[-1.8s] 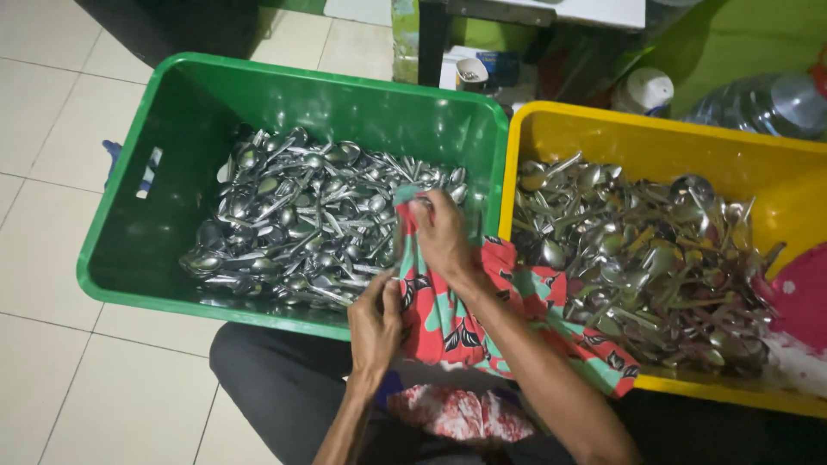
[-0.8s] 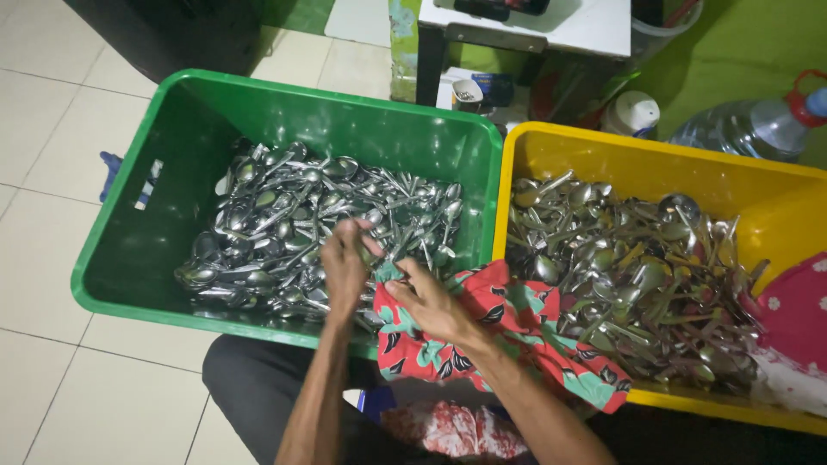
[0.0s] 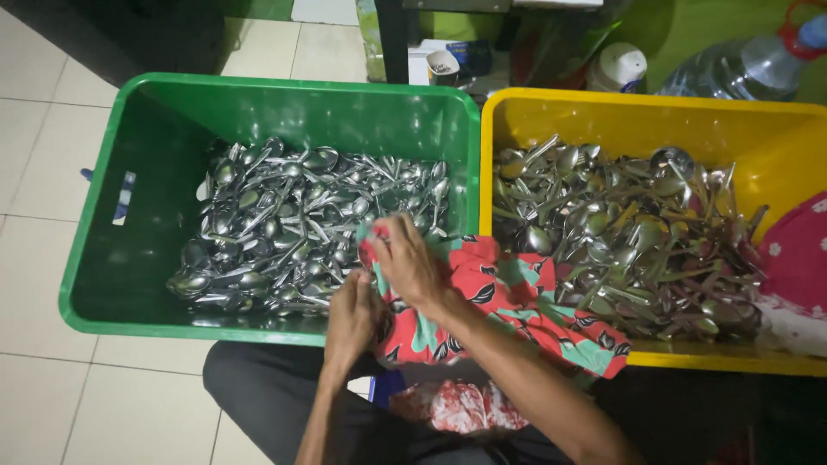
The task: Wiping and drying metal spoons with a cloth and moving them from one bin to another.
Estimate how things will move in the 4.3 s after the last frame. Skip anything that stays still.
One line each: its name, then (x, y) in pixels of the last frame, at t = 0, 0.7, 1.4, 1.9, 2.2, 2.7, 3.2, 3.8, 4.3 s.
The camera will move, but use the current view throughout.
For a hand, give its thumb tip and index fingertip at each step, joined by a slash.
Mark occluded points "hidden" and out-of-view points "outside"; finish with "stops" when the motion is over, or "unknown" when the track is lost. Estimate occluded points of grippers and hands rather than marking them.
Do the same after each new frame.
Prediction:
red and teal floral cloth: (485, 307) (480, 304) (463, 311) (475, 322) (535, 237) (495, 302) (513, 296) stops
left hand: (361, 274)/(378, 288) (380, 253)/(356, 236) (357, 362)/(381, 343) (445, 327)/(430, 262) (533, 383)/(529, 343) (367, 269)/(364, 266) (343, 226)/(345, 232) (248, 235)/(243, 225) (341, 275)/(335, 284)
right hand: (373, 242)/(375, 228) (398, 223)/(400, 219) (510, 212)/(493, 177) (494, 342)/(485, 282) (536, 165)/(518, 142) (410, 191)/(414, 188) (405, 199)/(409, 206) (407, 202)/(411, 209) (418, 198)/(415, 196)

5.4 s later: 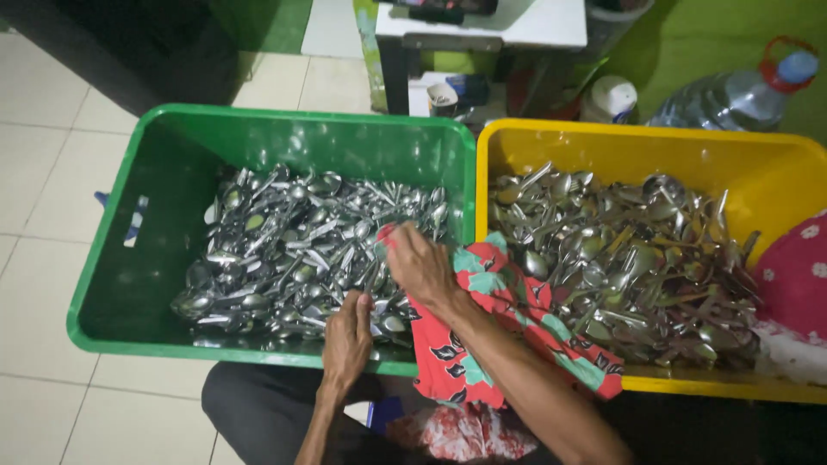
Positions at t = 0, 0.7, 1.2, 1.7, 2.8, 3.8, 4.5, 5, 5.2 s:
red and teal floral cloth: (501, 325) (497, 328) (494, 319) (492, 318) (489, 318) (492, 325) (469, 327) (481, 323) (485, 326)
metal spoon: (372, 275) (356, 260) (356, 271) (370, 255) (354, 220) (390, 276) (414, 129) (382, 226) (396, 248)
left hand: (363, 295)/(371, 310) (350, 293)/(361, 297) (351, 290)/(363, 294) (359, 295)/(364, 292) (362, 257)/(372, 267) (390, 257)/(401, 272) (386, 276)/(386, 269) (367, 256)/(378, 249) (383, 243)/(392, 260)
right hand: (391, 245)/(392, 240) (407, 227)/(401, 211) (380, 241)/(360, 228) (395, 220)/(393, 224) (406, 221)/(408, 227) (379, 232)/(378, 234) (448, 143)/(451, 139) (417, 242)/(417, 233) (405, 261)/(406, 251)

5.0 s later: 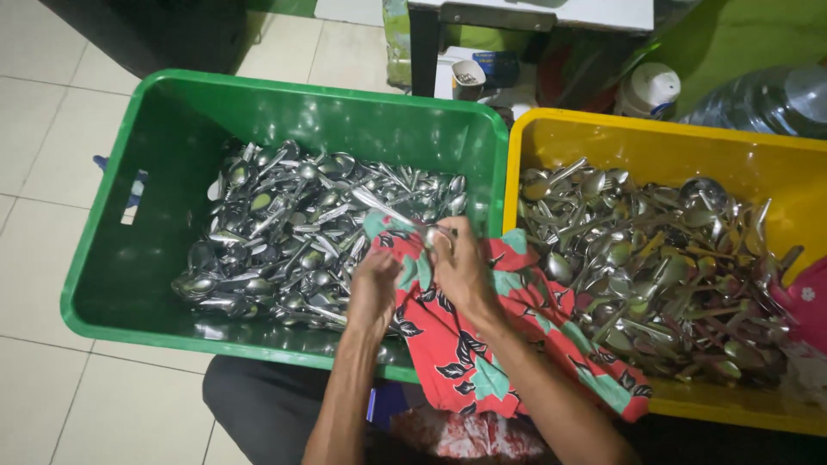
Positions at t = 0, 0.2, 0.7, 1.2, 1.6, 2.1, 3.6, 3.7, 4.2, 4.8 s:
red and teal floral cloth: (498, 325) (503, 330) (474, 317) (478, 319) (497, 324) (510, 325) (488, 324) (491, 319) (495, 313) (495, 320)
metal spoon: (401, 217) (414, 240) (452, 288) (375, 201) (383, 190) (390, 229) hidden hidden hidden hidden
left hand: (382, 247)/(393, 240) (400, 234)/(408, 252) (374, 230)/(377, 226) (382, 227)/(394, 235) (387, 213)/(387, 221) (372, 235)/(392, 253) (395, 224)/(404, 216) (404, 208)/(413, 207) (345, 226)/(344, 229) (354, 243)/(354, 249)
right hand: (437, 237)/(438, 227) (423, 256)/(424, 244) (505, 267)/(494, 252) (395, 203)/(405, 173) (412, 237)/(413, 229) (396, 214)/(402, 199) (410, 224)/(408, 206) (409, 251)/(405, 235) (429, 213)/(433, 221) (433, 200)/(429, 223)

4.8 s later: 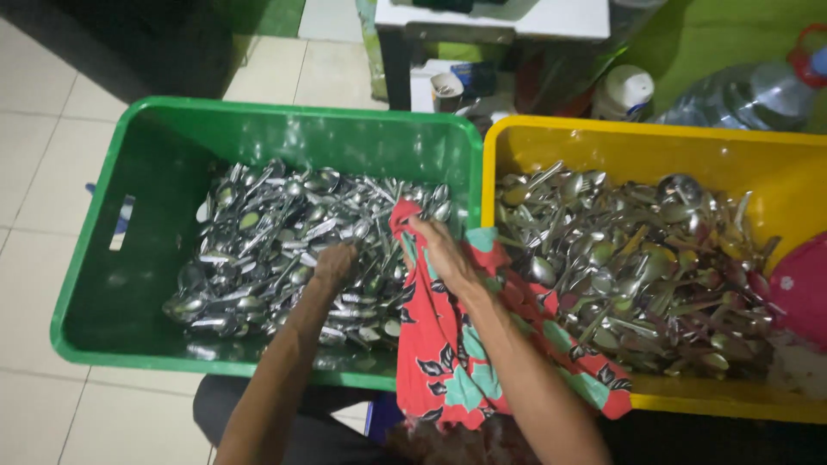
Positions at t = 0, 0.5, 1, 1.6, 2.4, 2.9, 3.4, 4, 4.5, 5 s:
metal spoon: hidden hidden hidden (365, 252) (380, 254) (375, 267) (384, 264) (359, 248) (371, 253) (372, 245)
left hand: (348, 257)/(349, 262) (312, 275)/(310, 271) (310, 265)/(306, 251) (355, 274)/(368, 285) (365, 280)/(379, 292) (365, 283)/(376, 292) (377, 286)/(379, 295) (365, 283)/(377, 286) (375, 285)/(383, 286) (385, 283)/(393, 288)
right hand: (420, 213)/(416, 235) (417, 212)/(416, 232) (420, 218)/(422, 219) (403, 234)/(397, 220) (406, 225)/(407, 216) (400, 241)/(382, 227) (401, 234)/(382, 231) (408, 236)/(422, 235) (404, 261)/(414, 237) (403, 240)/(394, 239)

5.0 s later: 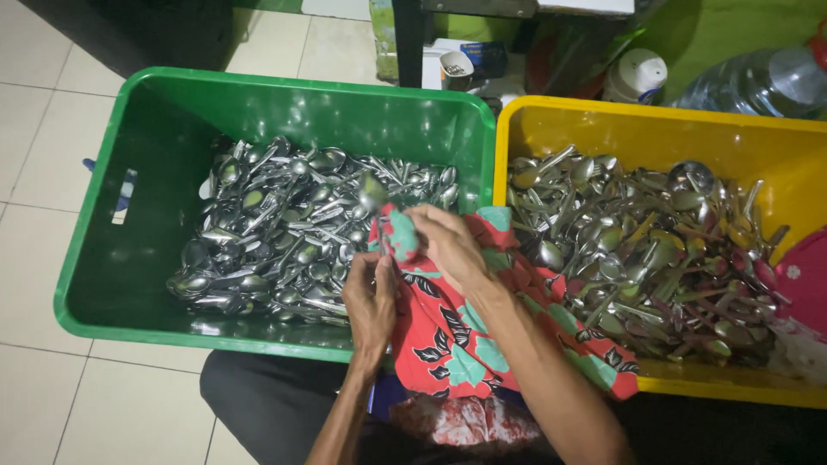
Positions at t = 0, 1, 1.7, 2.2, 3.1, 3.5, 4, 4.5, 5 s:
red and teal floral cloth: (485, 310) (486, 325) (460, 312) (492, 321) (483, 316) stops
metal spoon: (377, 222) (405, 250) (445, 147) (389, 226) (430, 240) (349, 217) (362, 234) (371, 243) (384, 247)
left hand: (390, 260)/(398, 265) (414, 246)/(421, 264) (377, 247)/(387, 256) (406, 251)/(404, 271) (411, 250)/(412, 266) (359, 235)/(374, 268) (346, 255)/(370, 265) (367, 267)/(378, 274) (382, 267)/(382, 260)
right hand: (409, 217)/(399, 216) (397, 210)/(411, 217) (461, 183)/(457, 176) (430, 266)/(418, 253) (439, 231)/(429, 225) (382, 295)/(386, 242) (413, 227)/(418, 209) (424, 214)/(426, 197) (399, 218)/(404, 213)

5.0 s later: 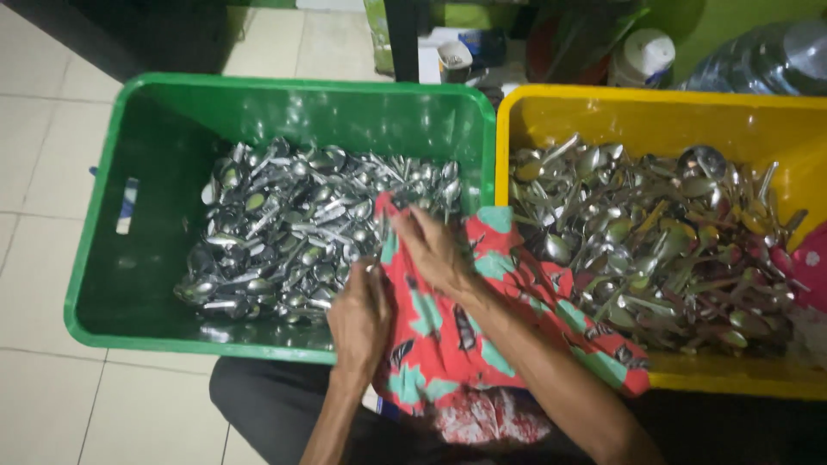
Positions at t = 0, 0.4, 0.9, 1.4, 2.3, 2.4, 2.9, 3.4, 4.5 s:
red and teal floral cloth: (478, 316) (486, 319) (490, 321) (483, 315) (488, 311) (484, 316) (501, 316) (460, 325) (473, 338)
metal spoon: (380, 252) (390, 291) (365, 235) (348, 226) (365, 265) (370, 260) hidden hidden hidden
left hand: (379, 273)/(378, 266) (380, 227)/(374, 214) (343, 213)/(363, 207) (321, 198)/(330, 196) (372, 277)/(373, 259) (365, 280)/(368, 261) (471, 253)/(445, 212) (378, 272)/(386, 293) (374, 304)/(387, 300)
right hand: (394, 222)/(400, 217) (389, 250)/(396, 265) (370, 266)/(363, 258) (376, 259)/(374, 247) (379, 240)/(377, 235) (386, 232)/(389, 228) (390, 238)/(389, 224) (429, 228)/(424, 236) (488, 254)/(460, 248)

